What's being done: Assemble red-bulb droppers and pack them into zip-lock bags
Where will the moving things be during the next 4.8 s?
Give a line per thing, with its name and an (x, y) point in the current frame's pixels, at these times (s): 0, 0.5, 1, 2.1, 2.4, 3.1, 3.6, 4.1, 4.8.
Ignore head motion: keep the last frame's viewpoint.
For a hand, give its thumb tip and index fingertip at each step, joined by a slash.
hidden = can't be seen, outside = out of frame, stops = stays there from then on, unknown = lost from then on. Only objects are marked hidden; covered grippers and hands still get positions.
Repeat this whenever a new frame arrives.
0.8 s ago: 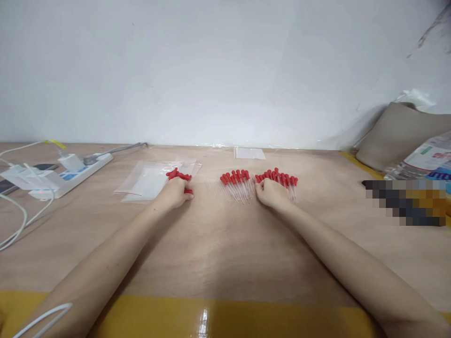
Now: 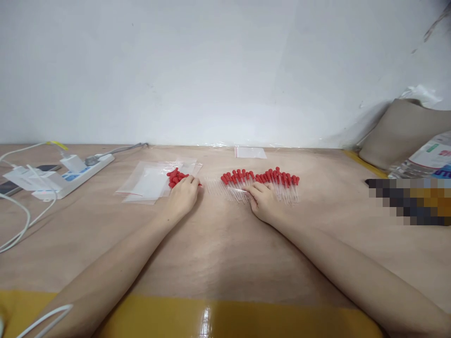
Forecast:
clear dropper tube: (243, 191) (242, 190) (241, 192) (237, 200) (238, 202) (269, 176) hidden hidden hidden
red rubber bulb: hidden (204, 181) (221, 194) (223, 199) (224, 203) (260, 167) hidden hidden hidden
left hand: (201, 185)/(200, 187) (208, 184)/(210, 180) (225, 197)/(220, 191) (227, 203)/(228, 201) (228, 206)/(229, 203) (218, 197)/(215, 181) (206, 193)/(204, 189) (204, 194)/(198, 192) (210, 193)/(206, 189)
right hand: (250, 192)/(242, 190) (248, 192)/(243, 191) (248, 193)/(243, 192) (248, 200)/(240, 199) (244, 201)/(241, 204) (259, 181)/(264, 190) (266, 178)/(270, 183) (253, 184)/(253, 182) (257, 178)/(259, 185)

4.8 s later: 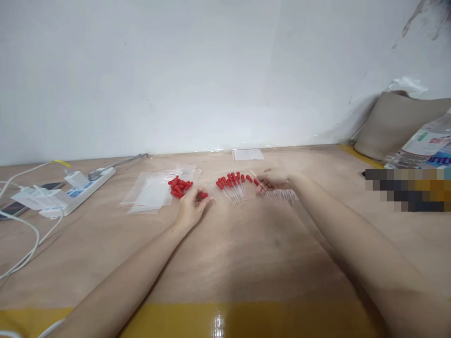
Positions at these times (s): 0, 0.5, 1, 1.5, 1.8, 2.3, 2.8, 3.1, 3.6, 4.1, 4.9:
red rubber bulb: (203, 196) (224, 199) (225, 199) (228, 209) (228, 209) (228, 211) (239, 186) hidden hidden hidden hidden
clear dropper tube: (258, 180) (239, 198) (239, 200) (240, 206) (239, 207) (238, 209) (248, 192) hidden hidden hidden hidden
red rubber bulb: (203, 192) (202, 192) (202, 192) (202, 192) (202, 192) (202, 192) (202, 191) (202, 191) (201, 191) (207, 190) (223, 199)
clear dropper tube: hidden hidden hidden hidden hidden hidden hidden hidden hidden (252, 175) (240, 201)
left hand: (211, 198)/(207, 194) (227, 202)/(229, 198) (230, 202)/(232, 197) (232, 212)/(236, 210) (233, 211)/(233, 212) (232, 213)/(233, 212) (223, 202)/(218, 189) (204, 194)/(201, 193) (206, 194)/(201, 190) (208, 193)/(211, 188) (228, 201)/(229, 199)
right hand: (256, 179)/(259, 186) (249, 200)/(243, 199) (247, 203)/(241, 202) (249, 204)/(241, 205) (249, 205)/(241, 205) (242, 207)/(243, 216) (249, 193)/(252, 201) (267, 179)/(270, 183) (251, 185)/(253, 186) (255, 179)/(256, 183) (246, 205)/(240, 203)

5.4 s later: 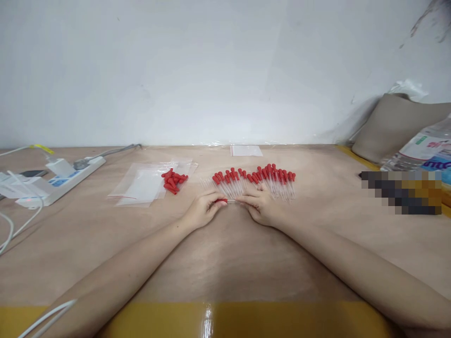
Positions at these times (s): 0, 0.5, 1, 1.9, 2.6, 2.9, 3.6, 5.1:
red rubber bulb: (222, 200) (224, 205) (241, 180) hidden hidden hidden hidden hidden
clear dropper tube: (235, 201) (235, 205) (250, 185) hidden hidden hidden hidden hidden
clear dropper tube: hidden hidden hidden hidden hidden (244, 171) (246, 190) (236, 198)
red rubber bulb: hidden hidden hidden hidden hidden hidden (184, 174) (222, 198)
left hand: (226, 202)/(228, 202) (227, 208)/(229, 205) (215, 191)/(211, 182) (205, 188)/(204, 182) (183, 172)/(182, 169) (180, 175)/(179, 171) (180, 177)/(180, 175) (225, 201)/(229, 198)
right hand: (244, 202)/(236, 201) (239, 204)/(238, 210) (252, 185)/(254, 193) (243, 181)/(244, 185) (236, 180)/(238, 186) (243, 169)/(245, 176) (251, 195)/(248, 190) (243, 202)/(231, 199)

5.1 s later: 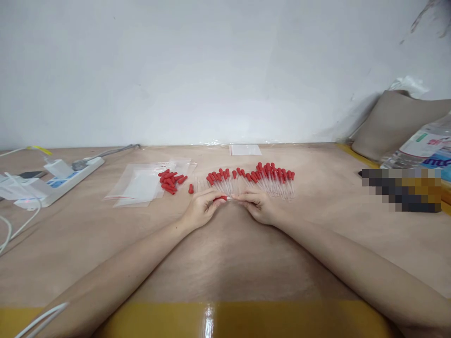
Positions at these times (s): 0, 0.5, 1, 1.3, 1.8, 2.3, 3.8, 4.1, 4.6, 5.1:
clear dropper tube: (235, 198) (235, 204) (235, 199) (234, 201) (263, 176) hidden hidden hidden hidden hidden
red rubber bulb: (221, 198) (224, 205) (219, 200) (220, 202) (254, 166) hidden hidden hidden hidden hidden
red rubber bulb: (191, 189) (191, 189) (191, 189) (191, 189) (190, 188) (189, 188) (217, 195) (221, 199) (222, 205) (223, 207)
clear dropper tube: hidden hidden hidden hidden hidden hidden (234, 197) (234, 199) (235, 204) (234, 207)
left hand: (223, 200)/(227, 198) (227, 209)/(231, 204) (226, 204)/(225, 200) (227, 207)/(227, 203) (194, 178)/(188, 175) (192, 186)/(189, 182) (223, 199)/(223, 195) (223, 203)/(228, 198) (227, 208)/(227, 207) (227, 210)/(230, 208)
right hand: (241, 201)/(230, 198) (238, 206)/(228, 205) (240, 199)/(237, 201) (239, 199)/(243, 209) (259, 177)/(266, 187) (252, 179)/(258, 184) (247, 201)/(236, 198) (243, 201)/(237, 203) (244, 203)/(243, 207) (237, 205)/(244, 216)

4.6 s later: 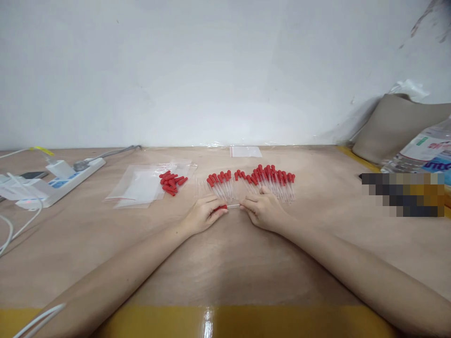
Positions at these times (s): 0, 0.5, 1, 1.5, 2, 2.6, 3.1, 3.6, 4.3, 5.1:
red rubber bulb: (223, 207) (223, 210) (241, 181) hidden hidden hidden hidden hidden hidden hidden
clear dropper tube: (235, 207) (234, 209) (251, 188) hidden hidden hidden hidden hidden hidden hidden
red rubber bulb: hidden hidden hidden hidden hidden hidden (180, 179) (219, 187) (220, 198) (222, 205)
clear dropper tube: hidden hidden hidden hidden hidden hidden hidden (244, 186) (235, 201) (235, 204)
left hand: (227, 210)/(228, 209) (228, 212)/(230, 210) (201, 184)/(202, 177) (190, 183)/(190, 181) (190, 184)/(190, 182) (181, 180)/(179, 180) (183, 180)/(181, 181) (217, 191)/(222, 183) (225, 200)/(227, 197) (228, 209)/(228, 207)
right hand: (244, 205)/(243, 209) (237, 207)/(244, 218) (251, 188)/(256, 199) (254, 184)/(255, 185) (233, 181)/(237, 180) (232, 181)/(237, 182) (233, 180)/(238, 184) (248, 191)/(243, 188) (240, 206)/(238, 207) (241, 205)/(234, 205)

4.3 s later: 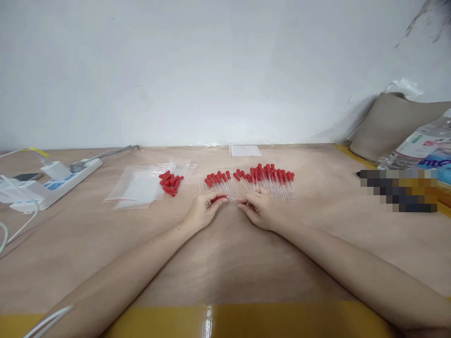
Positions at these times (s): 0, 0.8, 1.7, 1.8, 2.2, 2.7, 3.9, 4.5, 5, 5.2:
red rubber bulb: (221, 197) (222, 204) (220, 203) (220, 204) (219, 202) (246, 167) hidden hidden hidden hidden
clear dropper tube: (235, 200) (236, 204) (234, 202) (235, 203) (233, 202) (251, 176) hidden hidden hidden hidden
red rubber bulb: hidden hidden hidden hidden hidden hidden hidden (175, 172) (219, 194) (221, 195)
clear dropper tube: hidden hidden hidden hidden hidden hidden hidden (241, 188) (236, 194) (235, 195)
left hand: (226, 200)/(228, 197) (229, 208)/(229, 207) (226, 207)/(226, 203) (227, 209)/(228, 204) (226, 206)/(227, 202) (183, 180)/(181, 179) (175, 180)/(174, 177) (184, 175)/(188, 169) (221, 195)/(225, 194) (222, 197)/(226, 195)
right hand: (241, 205)/(239, 206) (242, 204)/(235, 205) (240, 202)/(238, 205) (239, 202)/(238, 205) (236, 201)/(239, 209) (250, 174)/(252, 182) (242, 177)/(245, 185) (248, 192)/(241, 188) (245, 197)/(240, 196) (245, 198)/(239, 197)

